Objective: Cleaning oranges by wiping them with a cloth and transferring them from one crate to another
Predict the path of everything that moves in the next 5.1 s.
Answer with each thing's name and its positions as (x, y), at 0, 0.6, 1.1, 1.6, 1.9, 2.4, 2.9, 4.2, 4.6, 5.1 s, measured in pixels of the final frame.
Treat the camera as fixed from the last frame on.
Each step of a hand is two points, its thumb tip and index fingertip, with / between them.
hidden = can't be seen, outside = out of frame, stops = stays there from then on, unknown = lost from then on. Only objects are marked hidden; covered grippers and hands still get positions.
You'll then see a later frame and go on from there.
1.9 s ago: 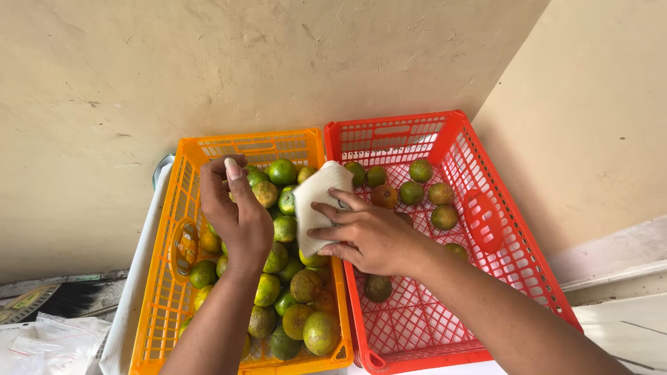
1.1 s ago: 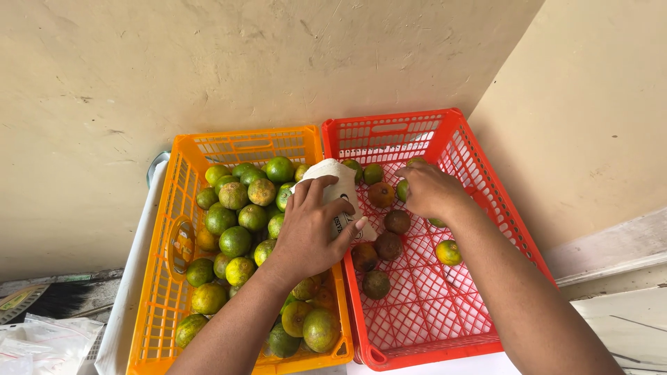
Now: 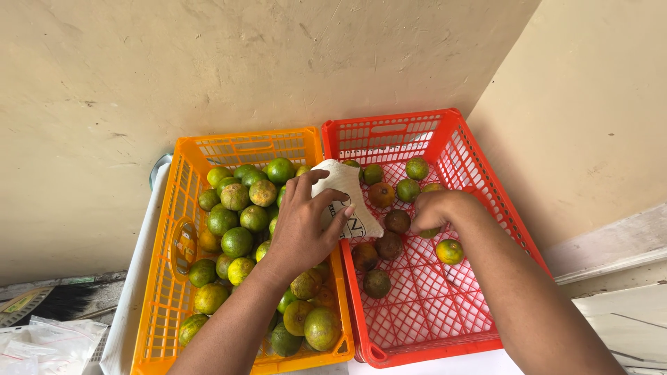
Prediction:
white cloth with black lettering: (344, 200) (337, 195) (331, 206) (341, 184) (367, 197) (346, 208) (349, 219) (353, 214) (346, 200) (350, 213)
yellow-green mottled orange: (428, 228) (338, 199) (288, 174) (291, 171) (323, 180) (278, 184) (261, 180) (303, 171) stops
left hand: (349, 207)/(343, 202) (368, 224)/(352, 179) (323, 183)/(280, 164) (298, 171)/(277, 154) (317, 192)/(313, 167) (344, 200)/(331, 171) (343, 200)/(328, 181) (334, 198)/(331, 176) (323, 188)/(334, 170) (328, 193)/(330, 173)
right hand: (415, 232)/(423, 226) (364, 179)/(358, 182) (342, 228)/(326, 199) (356, 177)/(356, 186) (383, 155)/(376, 164) (351, 192)/(332, 161) (352, 198)/(335, 170) (349, 200)/(331, 177) (345, 202)/(322, 180) (346, 197)/(329, 166)

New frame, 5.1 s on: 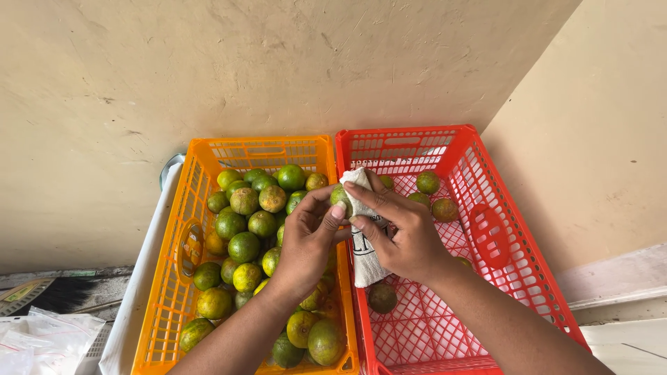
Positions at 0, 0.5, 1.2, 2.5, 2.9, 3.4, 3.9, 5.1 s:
left hand: (341, 206)/(343, 185) (354, 216)/(346, 183) (329, 202)/(340, 182) (341, 207)/(346, 183) (345, 209)/(342, 199) (334, 201)/(336, 190) (332, 202)/(342, 184) (356, 216)/(350, 183)
right hand: (361, 212)/(346, 180) (368, 209)/(354, 178) (354, 225)/(335, 197) (367, 209)/(349, 177) (364, 211)/(350, 181) (353, 220)/(338, 186) (357, 219)/(341, 185) (370, 202)/(354, 175)

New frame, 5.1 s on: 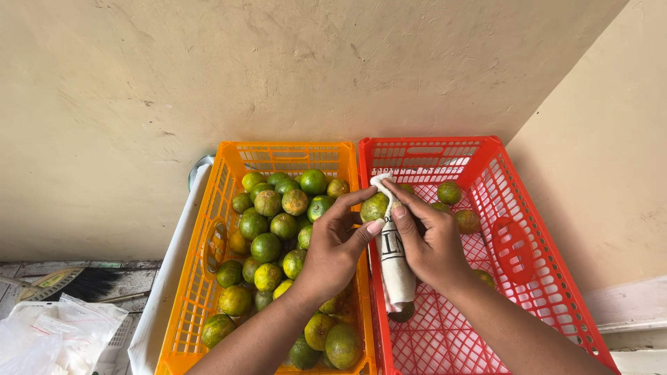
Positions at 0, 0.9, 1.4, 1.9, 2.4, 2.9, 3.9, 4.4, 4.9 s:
left hand: (379, 222)/(374, 189) (380, 223)/(376, 194) (367, 211)/(355, 187) (354, 205)/(360, 200) (347, 203)/(355, 196) (353, 203)/(359, 193) (346, 203)/(356, 190) (361, 203)/(372, 194) (356, 203)/(361, 192)
right hand: (395, 209)/(380, 181) (408, 207)/(386, 183) (396, 218)/(380, 192) (381, 225)/(365, 199) (381, 226)/(367, 195) (381, 224)/(366, 194) (391, 215)/(379, 179) stops

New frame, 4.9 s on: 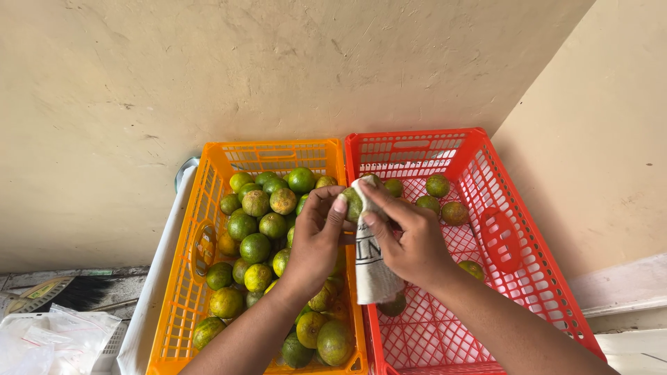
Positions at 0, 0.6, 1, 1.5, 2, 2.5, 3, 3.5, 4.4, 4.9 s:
white cloth with black lettering: (371, 246) (371, 243) (371, 241) (370, 245) (370, 243) (372, 243) (375, 246) (376, 247) (374, 241) (366, 206)
left hand: (341, 200)/(346, 189) (355, 207)/(351, 184) (349, 205)/(350, 186) (337, 197)/(355, 208) (340, 200)/(349, 201) (355, 206)/(352, 184) (363, 218)/(351, 189) (357, 209)/(353, 186) (357, 212)/(352, 180) (343, 212)/(347, 183)
right hand: (371, 210)/(358, 179) (369, 212)/(354, 185) (370, 217)/(361, 185) (366, 216)/(352, 182) (366, 215)/(352, 180) (369, 216)/(356, 185) (376, 211)/(363, 179) (377, 211)/(365, 177) (377, 210)/(363, 176) (358, 218)/(339, 200)

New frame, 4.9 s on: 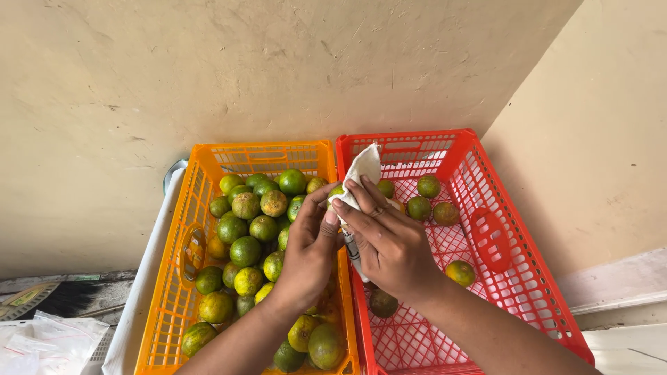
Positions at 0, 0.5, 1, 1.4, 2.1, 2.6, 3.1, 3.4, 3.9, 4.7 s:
white cloth with black lettering: (356, 208) (357, 242) (366, 251) (358, 234) (365, 227) (363, 222) (356, 216) (352, 216) (371, 250) (371, 248)
yellow-green mottled orange: (338, 199) (341, 205) (342, 213) (333, 215) (344, 216) (347, 214) (341, 208) (339, 209) (350, 210) (347, 204)
left hand: (334, 214)/(338, 184) (334, 211)/(338, 187) (358, 228)/(338, 191) (361, 232)/(332, 189) (366, 230)/(341, 188) (360, 233)/(343, 193) (320, 204)/(346, 198) (320, 204)/(346, 194) (355, 226)/(340, 192) (335, 214)/(333, 189)
right hand: (348, 220)/(329, 203) (362, 219)/(346, 193) (370, 216)/(354, 192) (360, 222)/(337, 210) (374, 214)/(350, 210) (382, 216)/(357, 212) (372, 227)/(343, 215) (357, 229)/(344, 207) (375, 210)/(360, 184) (362, 222)/(357, 182)

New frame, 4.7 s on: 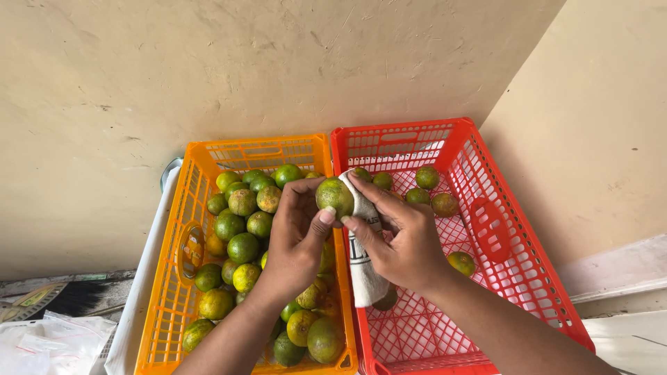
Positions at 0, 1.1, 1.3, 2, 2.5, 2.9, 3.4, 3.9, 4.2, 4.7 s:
white cloth with black lettering: (363, 242) (382, 220) (381, 222) (407, 197) (333, 204) (345, 217) (348, 216) stops
yellow-green mottled orange: (335, 198) (249, 193) hidden hidden hidden (237, 221) stops
green orange: (417, 198) (417, 198) (417, 198) (417, 198) (417, 198) (417, 198) (417, 198) (411, 209) (416, 215) (416, 222)
left hand: (327, 208)/(324, 183) (262, 198)/(239, 186) (246, 215)/(227, 203) (266, 202)/(241, 181) (266, 169)/(254, 153) (335, 209)/(334, 197) (351, 219)/(341, 201) stops
right hand: (353, 215)/(346, 175) (386, 178)/(371, 164) (382, 181)/(368, 167) (410, 157)/(400, 144) (335, 239)/(315, 227) (364, 200)/(353, 195) (417, 208)/(410, 186) (429, 224)/(413, 191) (431, 225)/(417, 205) (415, 233)/(419, 215)

